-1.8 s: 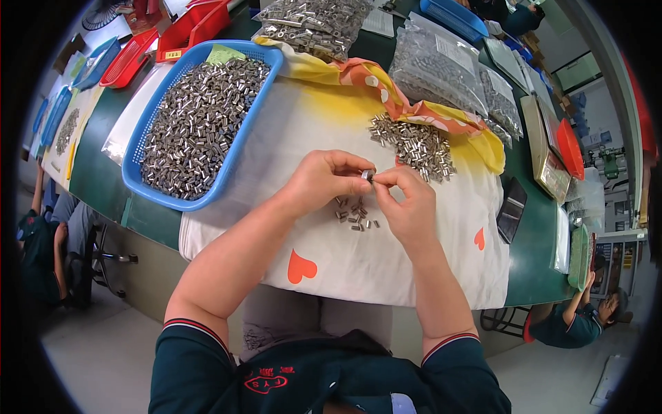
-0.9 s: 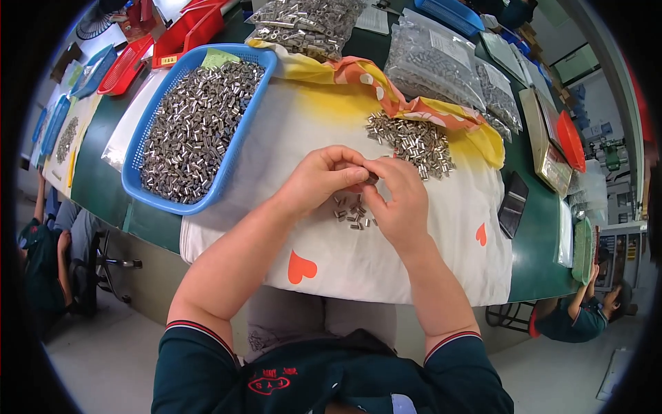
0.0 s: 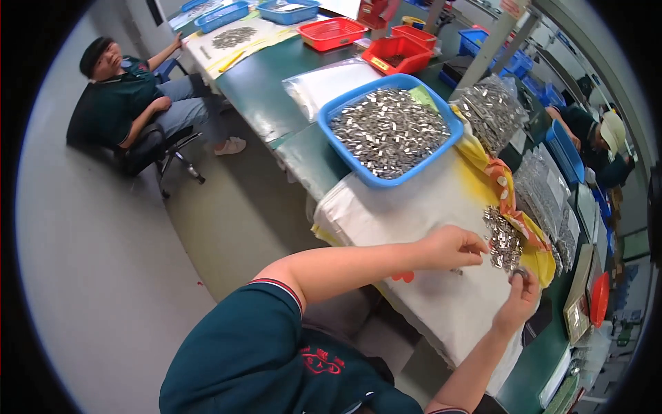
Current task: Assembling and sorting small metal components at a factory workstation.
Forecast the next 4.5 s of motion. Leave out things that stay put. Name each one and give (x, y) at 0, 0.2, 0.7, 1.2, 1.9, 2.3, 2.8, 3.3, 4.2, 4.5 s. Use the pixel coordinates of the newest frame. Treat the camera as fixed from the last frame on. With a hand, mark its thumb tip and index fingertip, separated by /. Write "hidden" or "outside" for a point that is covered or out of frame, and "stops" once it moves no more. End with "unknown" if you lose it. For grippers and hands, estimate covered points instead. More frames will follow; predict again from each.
round steel ring gauge: (518, 274) (553, 333) (553, 370) (543, 294) (545, 291) (547, 293) (552, 291) (551, 302) stops
left hand: (482, 263)/(485, 256) (455, 311)/(464, 300) (378, 327)/(386, 318) (374, 314)/(381, 304) (375, 313)/(380, 303) (379, 313)/(382, 303) (385, 332)/(392, 324) (532, 321)/(541, 311) (552, 301)/(553, 296) (555, 299)/(553, 296)
right hand: (518, 277)/(524, 268) (552, 332)/(555, 324) (554, 370)/(555, 367) (546, 292)/(544, 292) (551, 288)/(545, 291) (550, 289)/(545, 290) (554, 291)/(551, 290) (553, 305)/(550, 301) stops

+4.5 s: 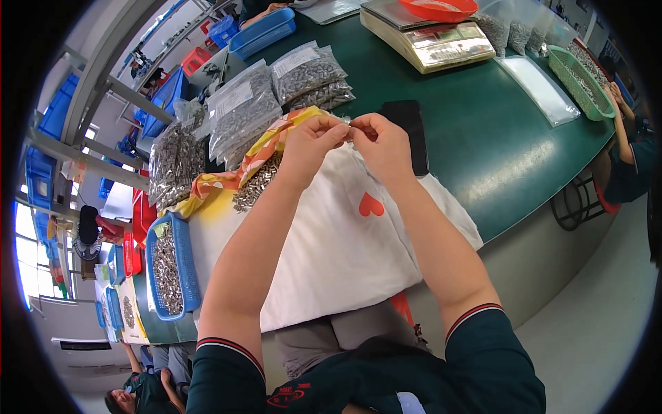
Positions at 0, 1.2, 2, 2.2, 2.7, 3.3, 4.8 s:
round steel ring gauge: (346, 122) (325, 136) (213, 272) (236, 240) (264, 232) (250, 231) (245, 226)
left hand: (342, 126)/(343, 126) (319, 129)/(321, 120) (213, 274)/(211, 261) (236, 246)/(236, 232) (263, 242)/(267, 226) (247, 239)/(250, 220) (239, 231)/(245, 213)
right hand: (354, 131)/(354, 127) (370, 130)/(375, 125) (299, 203)/(290, 199) (270, 245)/(266, 243) (275, 213)/(272, 209) (256, 229)/(252, 224) (270, 217)/(267, 214)

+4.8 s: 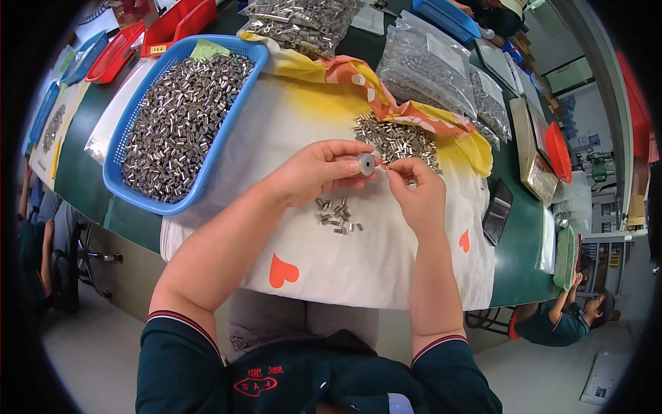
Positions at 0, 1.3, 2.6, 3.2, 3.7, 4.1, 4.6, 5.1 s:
round steel ring gauge: (366, 164) (366, 182) (369, 176) (367, 167) (368, 171) (369, 177) (368, 170) (367, 165)
left hand: (360, 164)/(371, 150) (363, 193)/(372, 178) (365, 186)/(372, 172) (362, 174)/(369, 160) (364, 180)/(368, 165) (367, 189)/(372, 172) (365, 181)/(374, 165) (363, 173)/(370, 157)
right hand: (390, 178)/(389, 172) (392, 173)/(394, 168) (391, 166)/(389, 160) (381, 174)/(379, 167) (378, 180)/(381, 173) (398, 161)/(399, 151) (387, 161)/(388, 155) (375, 174)/(378, 169)

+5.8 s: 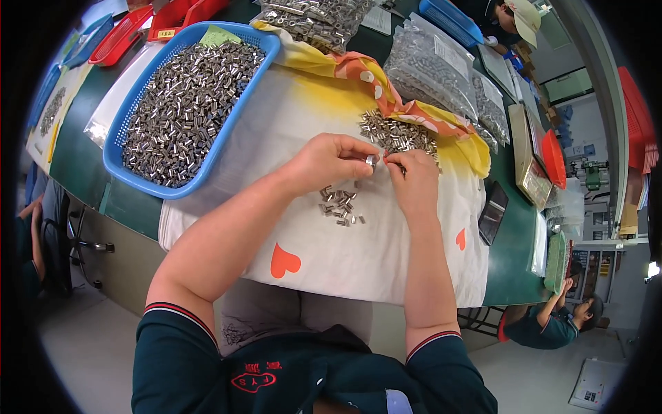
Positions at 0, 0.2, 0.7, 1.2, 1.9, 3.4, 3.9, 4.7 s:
right hand: (391, 165)/(391, 160) (388, 163)/(388, 158) (381, 168)/(381, 160) (380, 173)/(383, 169) (400, 163)/(401, 159) (381, 172)/(384, 166) (381, 172)/(383, 165) (390, 166)/(390, 162)

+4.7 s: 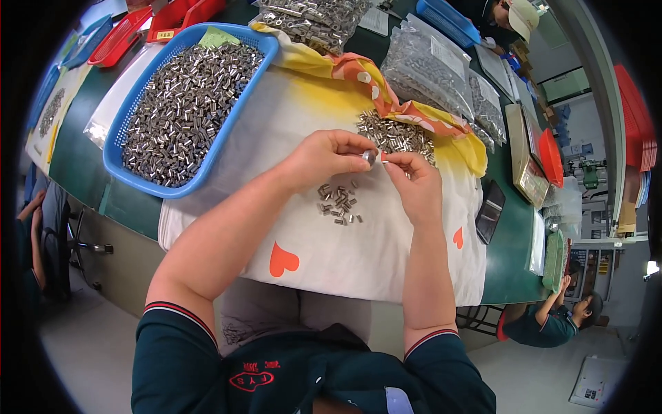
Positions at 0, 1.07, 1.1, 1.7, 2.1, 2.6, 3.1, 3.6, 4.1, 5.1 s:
round steel ring gauge: (368, 157) (366, 165) (367, 165) (369, 162) (366, 162) (369, 166) (369, 163) (365, 164) (369, 172) (365, 158)
left hand: (365, 164)/(372, 149) (363, 172)/(368, 158) (363, 172)/(368, 159) (364, 170)/(369, 156) (364, 170)/(368, 156) (366, 175)/(370, 161) (365, 172)/(371, 158) (364, 171)/(367, 158) (366, 182)/(371, 167) (363, 166)/(367, 152)
right hand: (388, 165)/(388, 161) (379, 168)/(378, 163) (380, 167)/(379, 163) (386, 170)/(388, 168) (378, 169)/(378, 166) (410, 164)/(411, 162) (394, 168)/(395, 165) (378, 171)/(379, 166) (396, 153)/(397, 148) (375, 166)/(377, 162)

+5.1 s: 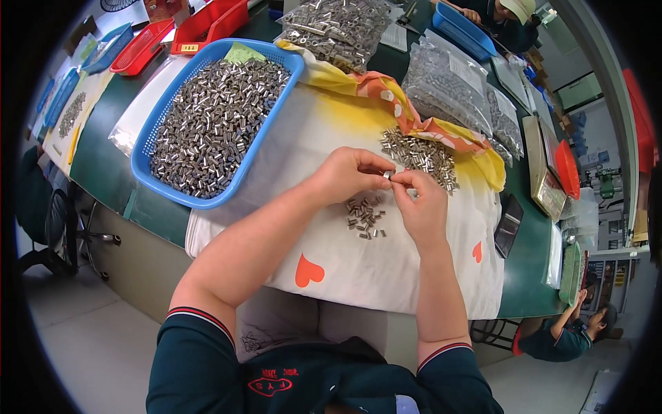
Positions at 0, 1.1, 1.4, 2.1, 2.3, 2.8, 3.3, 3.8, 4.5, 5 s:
round steel ring gauge: (388, 175) (392, 169) (389, 173) (393, 186) (389, 176) (390, 172) (387, 173) (389, 179) (393, 204) (390, 175)
left hand: (386, 183)/(390, 169) (387, 175)/(394, 161) (384, 180)/(391, 166) (388, 197)/(396, 182) (386, 187)/(395, 172) (387, 178)/(392, 165) (385, 180)/(388, 167) (386, 185)/(390, 173) (389, 215)/(397, 199) (391, 183)/(396, 169)
right hand: (398, 183)/(399, 179) (400, 178)/(401, 173) (398, 182)/(401, 178) (390, 155)/(390, 153) (393, 157)/(394, 154) (399, 183)/(399, 177) (397, 183)/(397, 179) (396, 185)/(396, 181) (417, 176)/(418, 171) (412, 174)/(412, 170)

